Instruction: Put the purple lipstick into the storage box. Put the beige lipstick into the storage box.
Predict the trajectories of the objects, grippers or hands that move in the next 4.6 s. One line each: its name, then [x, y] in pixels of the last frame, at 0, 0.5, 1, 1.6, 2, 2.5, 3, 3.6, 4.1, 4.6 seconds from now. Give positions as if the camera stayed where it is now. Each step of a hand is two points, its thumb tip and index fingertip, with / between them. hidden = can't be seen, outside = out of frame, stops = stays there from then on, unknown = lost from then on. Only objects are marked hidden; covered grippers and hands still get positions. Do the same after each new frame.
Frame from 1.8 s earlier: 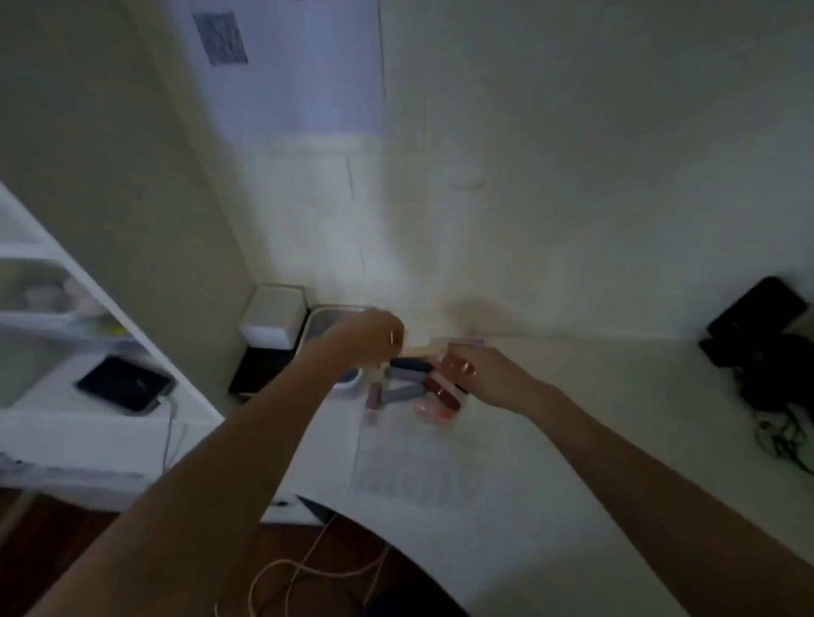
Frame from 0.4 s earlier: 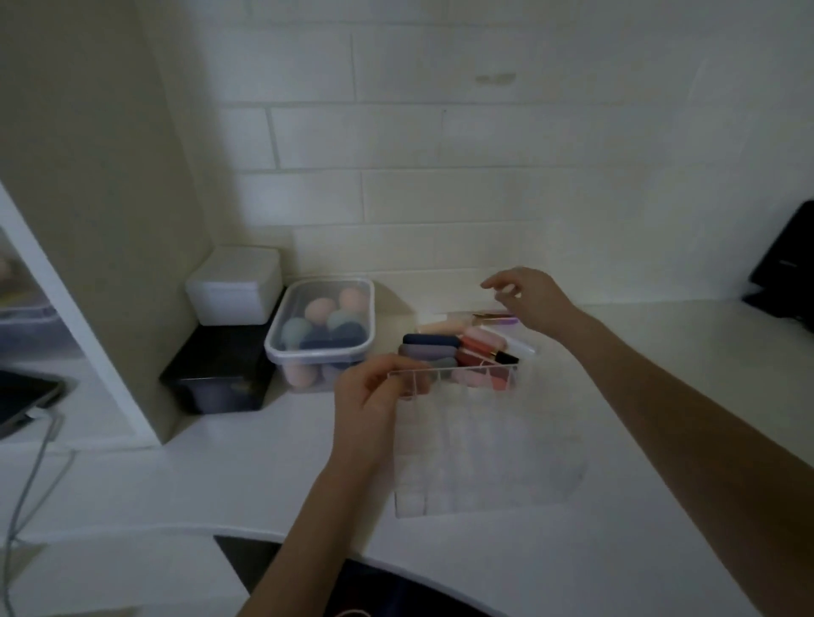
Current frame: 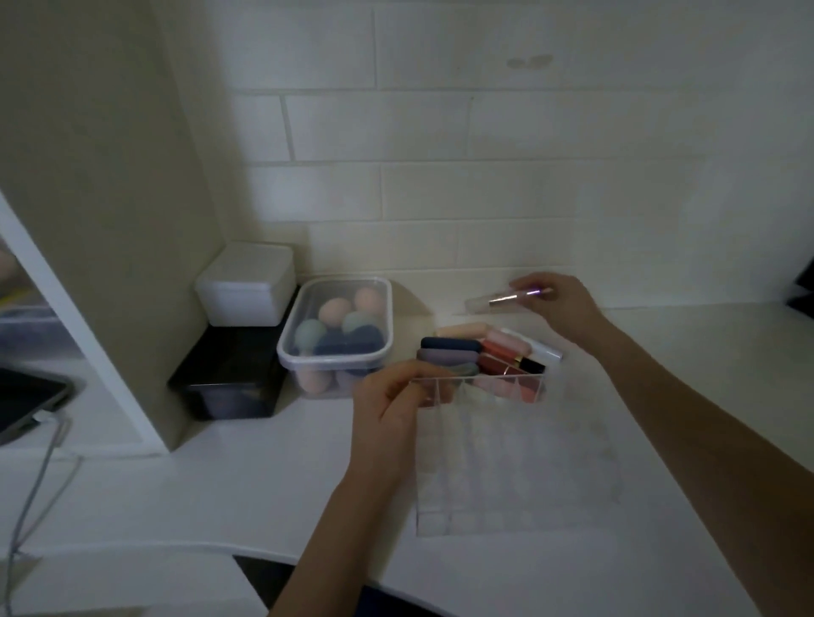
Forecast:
metallic purple lipstick: [509, 299] [475, 291] [442, 341] [428, 380] stops
beige lipstick: [462, 331] [462, 331] [462, 331] [462, 331] [462, 331] [459, 304] [478, 297] [489, 292] [490, 320] [496, 335]
clear plastic lipstick storage box: [513, 455] [514, 461] [520, 474] [520, 472] [518, 466] [518, 465] [519, 469] [525, 472] stops
left hand: [426, 387]/[453, 383] [431, 386]/[442, 381] [405, 391]/[431, 379] [413, 390]/[439, 382] [410, 387]/[430, 386] [410, 378]/[429, 389] [410, 375]/[428, 388] [411, 385]/[429, 390] stops
right hand: [518, 300]/[513, 288] [495, 268]/[502, 239] [454, 313]/[442, 272] [494, 294]/[485, 263] [512, 309]/[498, 303] [454, 301]/[446, 281] [473, 310]/[461, 251] [487, 298]/[461, 268] [498, 331]/[475, 292] [487, 331]/[489, 301]

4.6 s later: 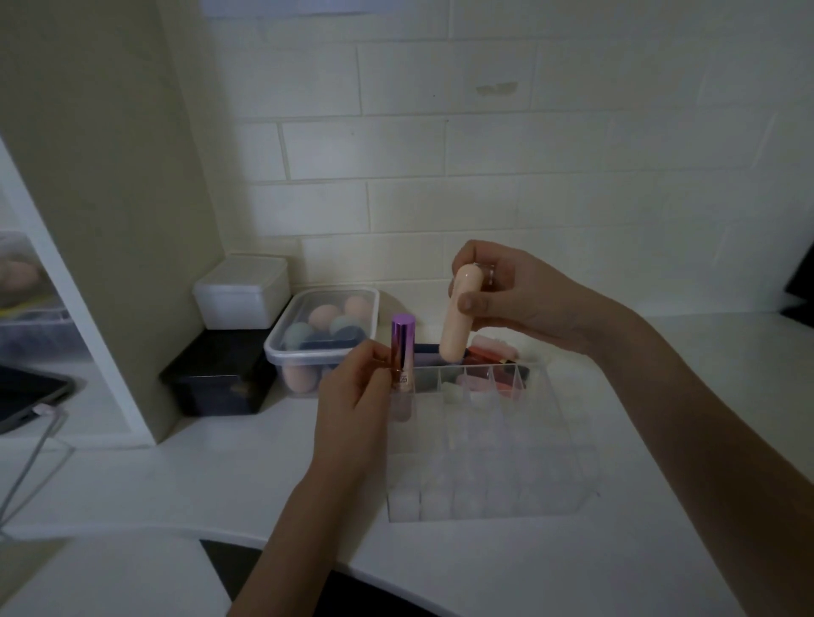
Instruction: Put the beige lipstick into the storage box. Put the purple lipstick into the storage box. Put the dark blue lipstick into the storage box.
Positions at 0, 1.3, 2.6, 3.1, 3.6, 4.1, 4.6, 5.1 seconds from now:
beige lipstick: [460, 314] [427, 385] stops
greyish purple lipstick: [430, 360] [430, 360] [455, 305] [450, 341] [449, 385] [459, 385] stops
dark blue lipstick: [431, 349] [431, 349] [431, 349] [431, 349] [431, 349] [431, 349] [455, 355] [455, 310]
right hand: [450, 308]/[455, 284] [469, 348]/[458, 341] [465, 266]/[476, 271] [449, 306]/[462, 294] [447, 379]/[450, 355] [469, 327]/[448, 318] [459, 359]/[457, 351] [471, 309]/[467, 288]

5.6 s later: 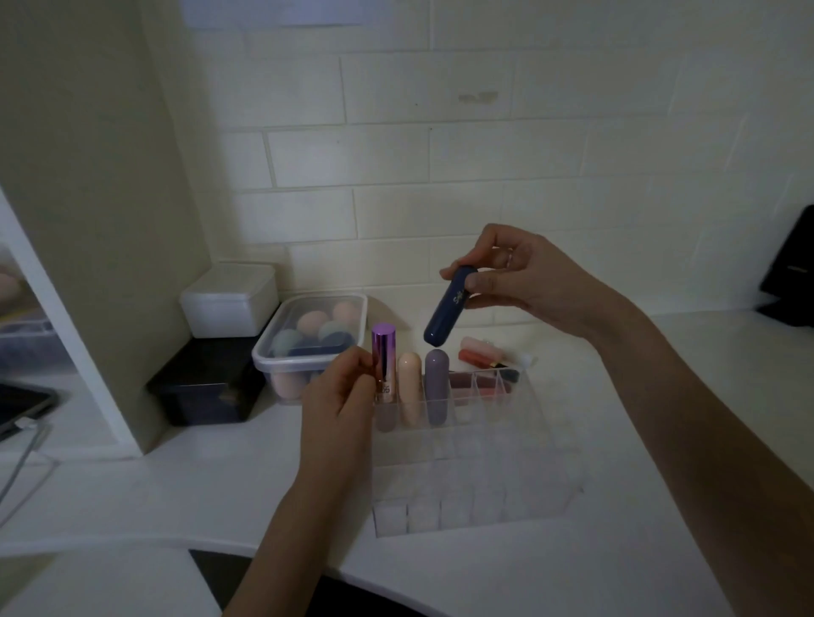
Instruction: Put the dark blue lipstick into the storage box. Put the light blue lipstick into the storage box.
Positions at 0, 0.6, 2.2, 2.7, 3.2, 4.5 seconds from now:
dark blue lipstick: [450, 305] [460, 331] [476, 391] stops
left hand: [369, 377]/[390, 380] [367, 375]/[388, 382] [390, 372]/[418, 393] unknown
right hand: [467, 284]/[469, 268] [462, 310]/[466, 293] [463, 362]/[453, 377] unknown

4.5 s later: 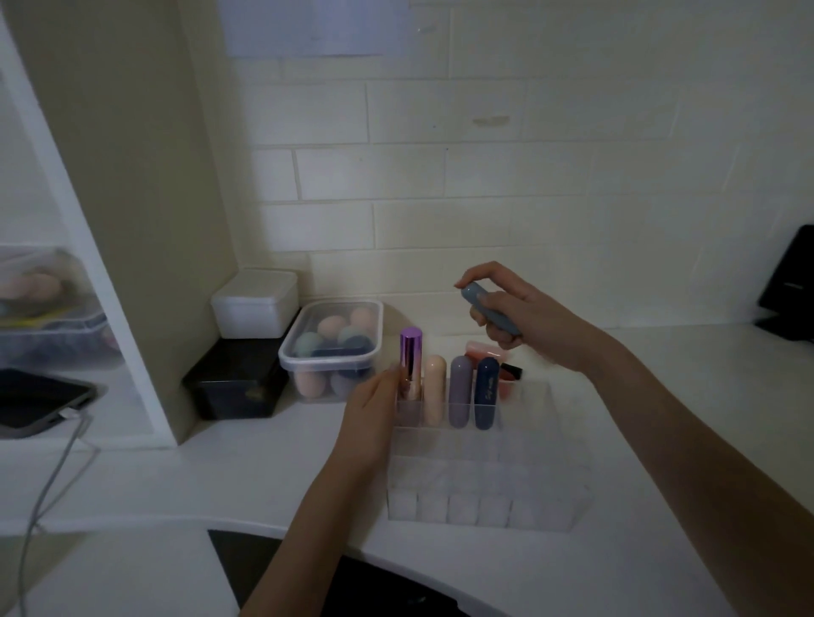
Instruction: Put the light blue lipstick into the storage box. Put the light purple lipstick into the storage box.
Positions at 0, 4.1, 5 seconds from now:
light blue lipstick: [491, 310] [521, 403] [521, 403]
light purple lipstick: hidden [459, 342] [551, 353]
clear plastic lipstick storage box: [487, 458] [495, 466] [495, 476]
left hand: [391, 372]/[411, 389] [440, 347]/[454, 345] [423, 398]/[432, 408]
right hand: [469, 291]/[455, 290] [474, 332]/[469, 319] [563, 342]/[559, 319]

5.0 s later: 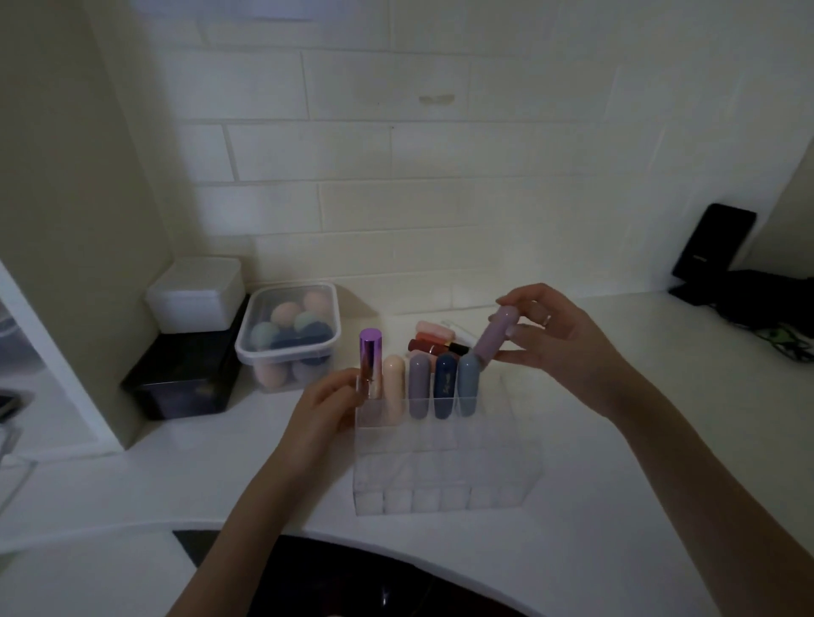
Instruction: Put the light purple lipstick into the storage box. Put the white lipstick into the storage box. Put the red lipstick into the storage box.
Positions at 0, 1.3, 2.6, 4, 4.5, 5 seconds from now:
light purple lipstick: [493, 337] [485, 382] stops
white lipstick: [463, 333] [463, 333] [417, 272] [356, 412] stops
left hand: [376, 387]/[386, 394] [368, 377]/[377, 392] [358, 379]/[366, 390] [349, 374]/[351, 403] [354, 374]/[364, 399] [354, 375]/[364, 398]
right hand: [503, 329]/[499, 308] [474, 343]/[462, 346] [437, 261]/[449, 239] [450, 258]/[464, 264] [452, 324]/[443, 319] [454, 350]/[460, 346]

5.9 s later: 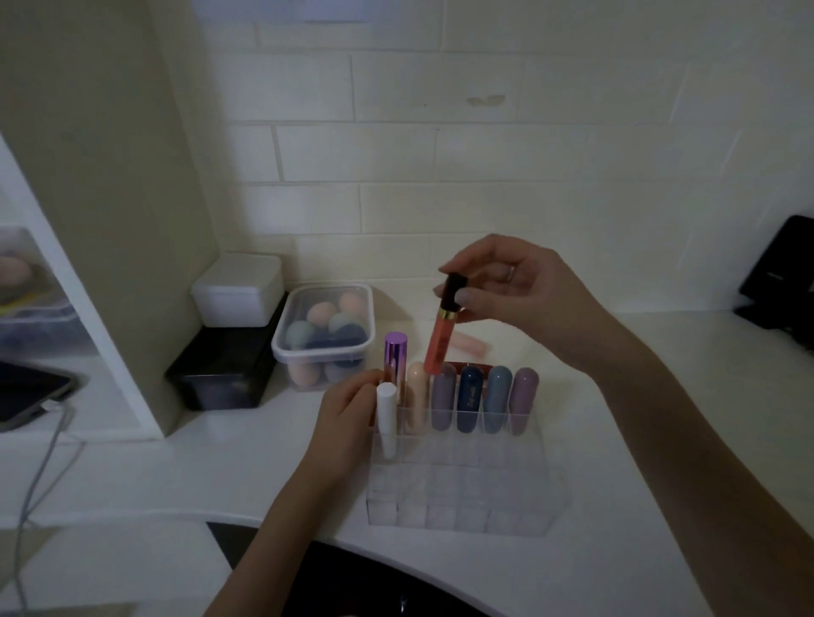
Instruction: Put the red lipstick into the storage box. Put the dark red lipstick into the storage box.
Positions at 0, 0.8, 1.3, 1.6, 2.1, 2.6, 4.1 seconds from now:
red lip gloss with black cap: [444, 323] [407, 422] [412, 423] stops
dark red lipstick: [468, 368] hidden hidden hidden hidden hidden [484, 372]
right hand: [457, 299]/[448, 274] [417, 404]/[410, 389] [412, 397]/[425, 395] [416, 398]/[426, 398] [419, 374]/[428, 375] [489, 332]/[473, 316] [496, 374]/[484, 366]

